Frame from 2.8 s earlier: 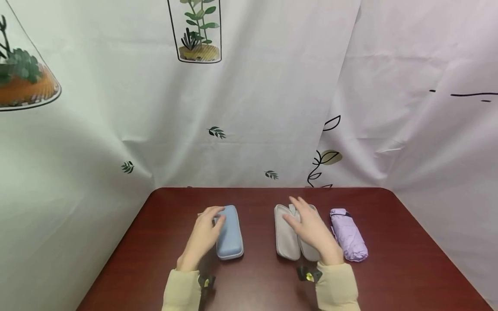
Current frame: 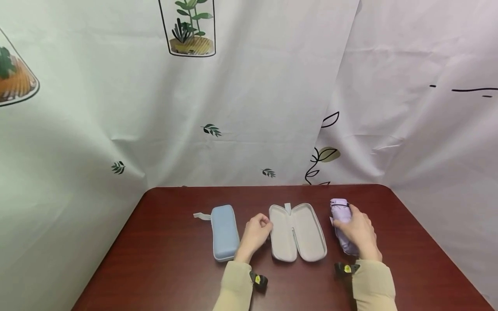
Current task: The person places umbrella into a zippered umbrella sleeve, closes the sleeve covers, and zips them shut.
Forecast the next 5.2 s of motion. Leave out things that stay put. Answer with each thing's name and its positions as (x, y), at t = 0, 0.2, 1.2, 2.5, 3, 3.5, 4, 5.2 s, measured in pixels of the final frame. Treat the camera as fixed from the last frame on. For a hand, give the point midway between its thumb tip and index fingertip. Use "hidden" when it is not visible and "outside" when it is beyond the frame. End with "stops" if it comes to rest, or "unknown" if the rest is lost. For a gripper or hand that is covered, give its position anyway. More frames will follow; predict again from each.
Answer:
folded lilac umbrella: (344, 226) (338, 223) (306, 231) (309, 234) (311, 232) (313, 233) (315, 237) (315, 237)
right hand: (342, 215) (335, 211) (301, 217) (302, 227) (308, 234) (309, 235) (319, 224) (319, 231)

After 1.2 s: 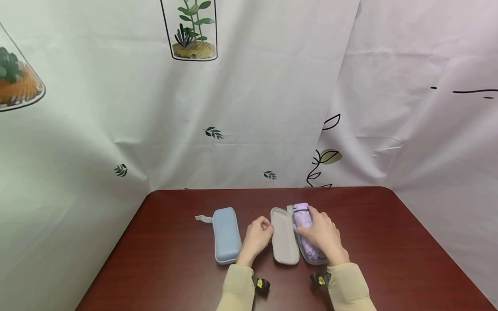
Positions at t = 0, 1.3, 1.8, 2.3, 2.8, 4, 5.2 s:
folded lilac umbrella: (307, 232) (311, 235) (312, 234) (314, 235) (317, 239) stops
left hand: (269, 230) (270, 229) (271, 228) (271, 229) (271, 229) (275, 224) (290, 221)
right hand: (303, 219) (304, 229) (310, 236) (311, 238) (321, 227) (321, 233) (320, 234)

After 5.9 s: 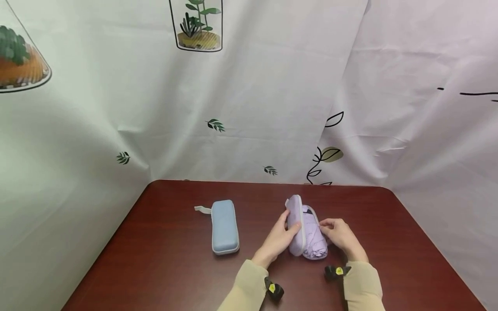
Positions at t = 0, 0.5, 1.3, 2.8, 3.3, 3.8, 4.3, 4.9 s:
purple zippered umbrella case with grey lining: (301, 228) (307, 225) (311, 229) (311, 233) (310, 233) (309, 232) stops
left hand: (292, 218) (303, 220) (318, 231) (304, 221) (295, 223) (290, 226) (291, 229) (287, 232)
right hand: (317, 231) (319, 230) (319, 230) (317, 237) (315, 238) (314, 240) (312, 240) (305, 238)

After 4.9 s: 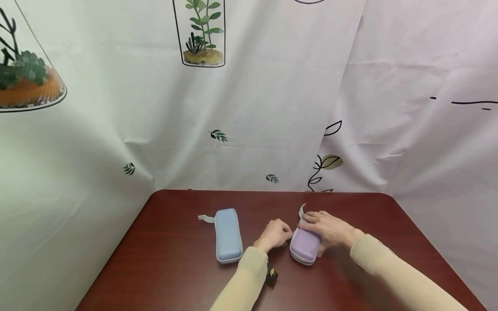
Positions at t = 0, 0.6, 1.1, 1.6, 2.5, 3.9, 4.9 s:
left hand: (290, 238) (283, 240) (277, 241) (272, 246) (271, 248) (285, 261) (282, 248)
right hand: (308, 244) (302, 244) (300, 243) (297, 243) (297, 242) (298, 244) (302, 236)

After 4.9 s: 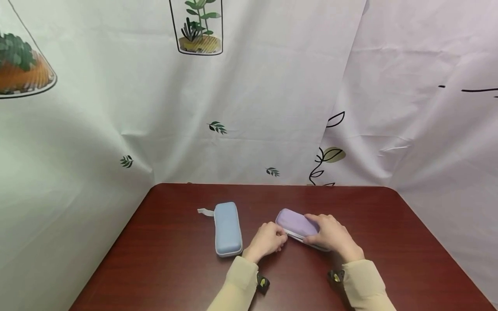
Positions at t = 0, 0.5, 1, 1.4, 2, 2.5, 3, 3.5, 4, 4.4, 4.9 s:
purple zippered umbrella case with grey lining: (303, 229) (301, 228) (300, 228) (300, 230) (302, 230) (300, 232) (294, 232) stops
left hand: (282, 243) (286, 244) (287, 242) (285, 241) (285, 240) (281, 237) (274, 233) (273, 232) (270, 231) (265, 228) (264, 228)
right hand: (303, 230) (299, 228) (300, 224) (305, 219) (302, 215) (295, 222) (296, 229) (298, 230) (302, 231) stops

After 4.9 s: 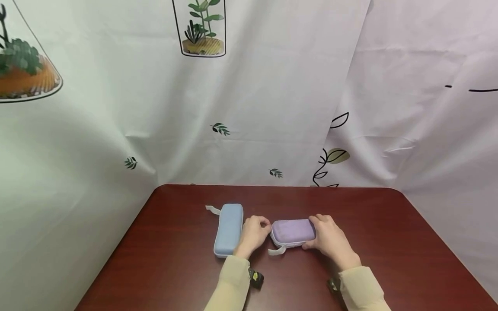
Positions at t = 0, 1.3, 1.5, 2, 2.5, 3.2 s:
left hand: (267, 229) (267, 231) (267, 230) (270, 231) (272, 232) (282, 225)

